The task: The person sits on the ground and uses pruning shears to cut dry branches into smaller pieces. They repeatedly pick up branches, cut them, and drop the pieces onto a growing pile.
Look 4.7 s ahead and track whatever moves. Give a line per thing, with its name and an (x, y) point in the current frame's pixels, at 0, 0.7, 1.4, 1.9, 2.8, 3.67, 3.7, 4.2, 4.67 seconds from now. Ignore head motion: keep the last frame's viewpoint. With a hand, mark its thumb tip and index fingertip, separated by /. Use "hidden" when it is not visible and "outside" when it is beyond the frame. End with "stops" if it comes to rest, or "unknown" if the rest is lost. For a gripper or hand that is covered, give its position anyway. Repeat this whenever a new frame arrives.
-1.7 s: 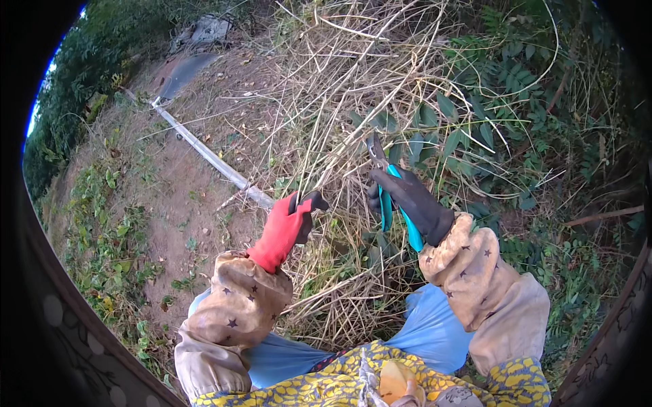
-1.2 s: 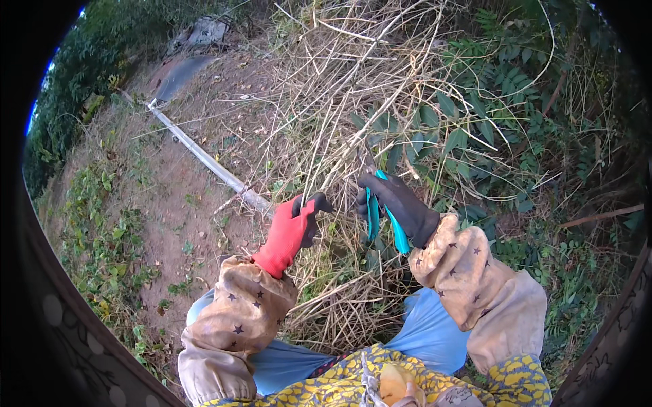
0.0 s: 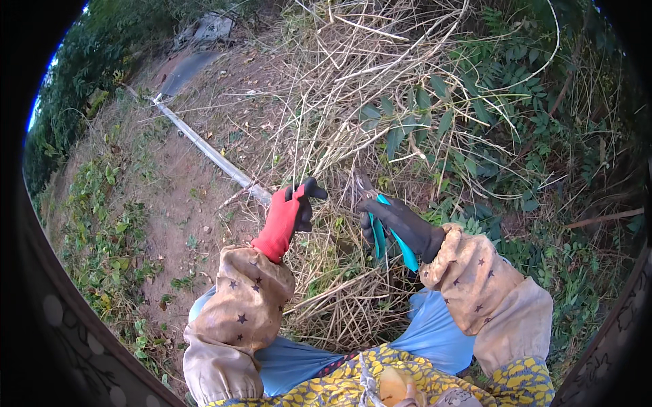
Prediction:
teal-handled pruning shears: (379, 214) (376, 187) (377, 184) (382, 197) (378, 200) (316, 258) (314, 257) (362, 226) (418, 222)
bunch of long dry branches: (317, 163) (314, 175) (321, 175) (310, 169) (311, 178) (224, 163) (226, 166) (235, 165) hidden
left hand: (310, 180)/(321, 196) (314, 192)/(329, 206) (319, 193)/(336, 207) (307, 186)/(326, 200) (312, 193)/(331, 208) (215, 158)/(236, 143) (219, 159)/(240, 144) (243, 175)/(256, 169) (320, 276)/(303, 241)
right hand: (365, 203)/(360, 211) (362, 161)/(357, 180) (367, 158)/(358, 175) (377, 171)/(363, 189) (359, 178)/(361, 196) (304, 239)/(295, 262) (302, 236)/(291, 258) (353, 200)/(338, 223) (418, 195)/(399, 208)

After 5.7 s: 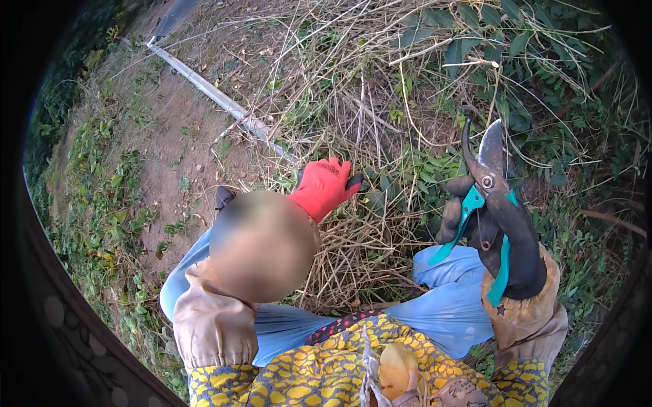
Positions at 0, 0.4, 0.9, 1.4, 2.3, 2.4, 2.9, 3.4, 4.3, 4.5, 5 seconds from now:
teal-handled pruning shears: (486, 206) (461, 204) (467, 210) (450, 223) (426, 162) (408, 166) (387, 165) (379, 162) (361, 179) (369, 174) (336, 226)
thin dry stem: hidden hidden hidden hidden (348, 159) (349, 163) (334, 172) (340, 219) (336, 251) (334, 270) (370, 302)
left hand: (359, 189)/(341, 168) (351, 166)/(342, 142) (331, 187)/(332, 171) (363, 112)/(332, 86) (342, 185)/(333, 183) (345, 190)/(338, 189) (325, 204)/(319, 198) (328, 237)/(327, 234) (332, 264)/(333, 258) (338, 279)/(339, 277) (343, 314)/(352, 292)
right hand: (500, 191)/(458, 173) (464, 195)/(438, 193) (472, 202)/(441, 198) (447, 217)/(424, 214) (404, 147)/(406, 152) (386, 154)/(388, 165) (360, 153)/(365, 166) (351, 159)/(361, 164) (346, 177)/(361, 170) (350, 177)/(366, 172) (325, 241)/(333, 219)

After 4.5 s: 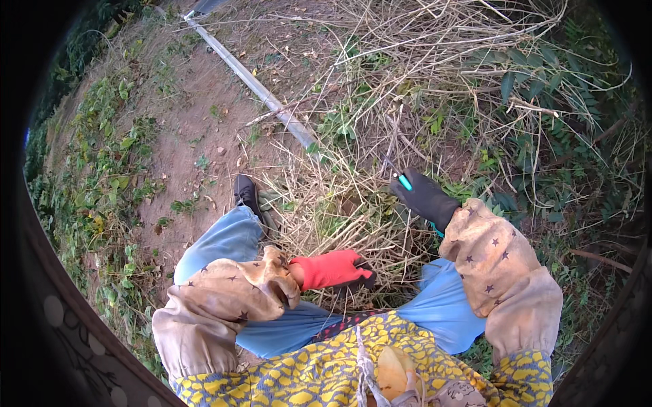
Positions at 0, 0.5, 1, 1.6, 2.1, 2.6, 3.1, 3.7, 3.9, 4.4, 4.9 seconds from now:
teal-handled pruning shears: (407, 186) (374, 227) (379, 234) (423, 171) (420, 173) (376, 177) (385, 185) (377, 194) (382, 205) (420, 253) (446, 196)
thin dry stem: (365, 268) (407, 295) hidden hidden hidden hidden hidden hidden hidden hidden hidden
forked dry twigs: hidden hidden hidden (247, 103) (211, 98) (324, 108) (315, 117) (327, 140) (330, 142) hidden hidden
left hand: (370, 276)/(367, 276) (381, 305)/(389, 286) (325, 224)/(307, 196) (238, 93)/(251, 88) (236, 93)/(250, 85) (293, 93)/(315, 84) (301, 91)/(315, 88) (328, 122)/(337, 125) (325, 130)/(331, 133) (274, 172)/(264, 147) (408, 235)/(409, 238)
right hand: (391, 185)/(404, 183) (363, 238)/(369, 221) (375, 243)/(378, 224) (408, 164)/(409, 161) (400, 163)/(395, 154) (373, 144)/(340, 162) (362, 178)/(360, 179) (366, 200)/(368, 187) (376, 214)/(379, 200) (412, 268)/(417, 270) (446, 180)/(425, 178)

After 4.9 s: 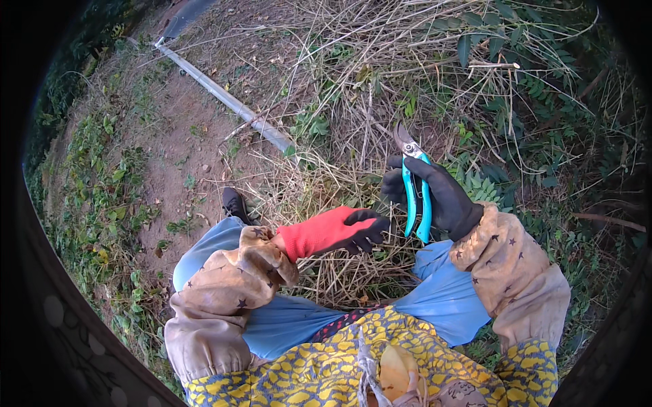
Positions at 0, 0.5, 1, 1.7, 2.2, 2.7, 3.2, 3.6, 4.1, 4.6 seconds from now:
teal-handled pruning shears: (415, 176) (384, 187) (387, 185) (405, 168) (393, 166) (379, 155) (345, 164) (340, 161) (353, 167) (350, 168)
bunch of thin dry stalks: hidden hidden hidden (301, 71) (296, 80) (212, 64) (278, 131) (296, 150) (294, 153) (308, 174)
left hand: (379, 221)/(385, 224) (394, 231)/(397, 226) (367, 242)/(364, 234) (295, 128)/(277, 96) (287, 113)/(279, 108) (202, 88)/(208, 90) (275, 143)/(297, 154) (303, 167)/(313, 168) (301, 170)/(314, 174) (315, 193)/(326, 195)
right hand: (409, 159)/(391, 161) (382, 194)/(368, 198) (391, 194)/(366, 192) (415, 175)/(387, 177) (399, 172)/(378, 176) (370, 168)/(360, 164) (330, 183)/(327, 167) (333, 167)/(330, 172) (338, 178)/(346, 180) (334, 174)/(337, 182)

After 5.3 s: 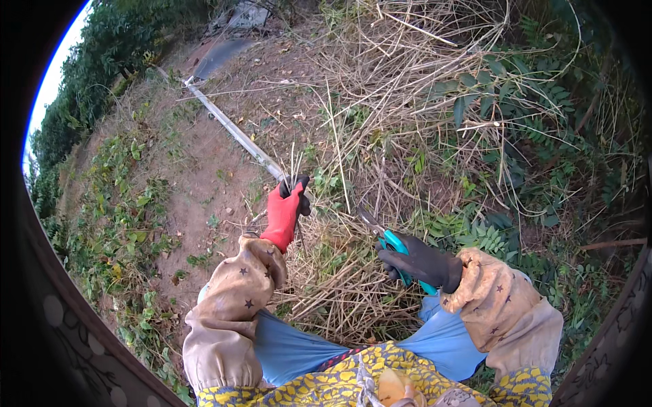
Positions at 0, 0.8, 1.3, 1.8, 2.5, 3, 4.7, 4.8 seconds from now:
teal-handled pruning shears: (392, 246) (409, 219) (406, 198) (405, 193) (411, 196) (404, 228) (381, 245) (381, 243)
bunch of thin dry stalks: (292, 191) (340, 176) (330, 222) (328, 224) (285, 204) (284, 187) (285, 195) (281, 188)
left hand: (300, 181)/(305, 179) (352, 181)/(352, 178) (333, 238)/(334, 226) (331, 245)/(329, 228) (301, 207)/(303, 202) (294, 187)/(292, 195) (298, 196)/(307, 194) (290, 183)/(302, 184)
right hand: (379, 254)/(379, 251) (394, 226)/(396, 225) (389, 199)/(391, 204) (388, 193)/(391, 199) (393, 193)/(399, 205) (387, 233)/(393, 240) (369, 242)/(364, 251) (370, 241)/(362, 251)

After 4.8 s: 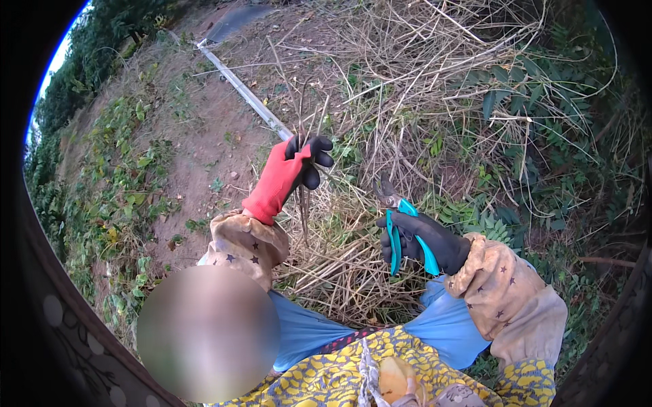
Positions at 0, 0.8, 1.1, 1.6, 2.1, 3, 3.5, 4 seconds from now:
teal-handled pruning shears: (402, 221) (380, 225) (388, 244) (431, 207) (418, 182) (391, 205) (409, 220) (422, 227)
slender pale dry branch: hidden hidden hidden (399, 102) (348, 143) (313, 197) (341, 64) hidden
left hand: (315, 146)/(326, 148) (297, 125)/(321, 122) (306, 143)/(308, 150) (371, 141)/(355, 127) (331, 172)/(341, 189) (306, 210)/(311, 216) (341, 84)/(336, 77) (387, 98)/(376, 84)
right hand: (393, 216)/(381, 227) (373, 213)/(354, 233) (378, 235)/(368, 250) (424, 191)/(407, 205) (406, 171)/(398, 186) (375, 207)/(380, 212) (397, 228)/(404, 219) (413, 231)/(416, 217)

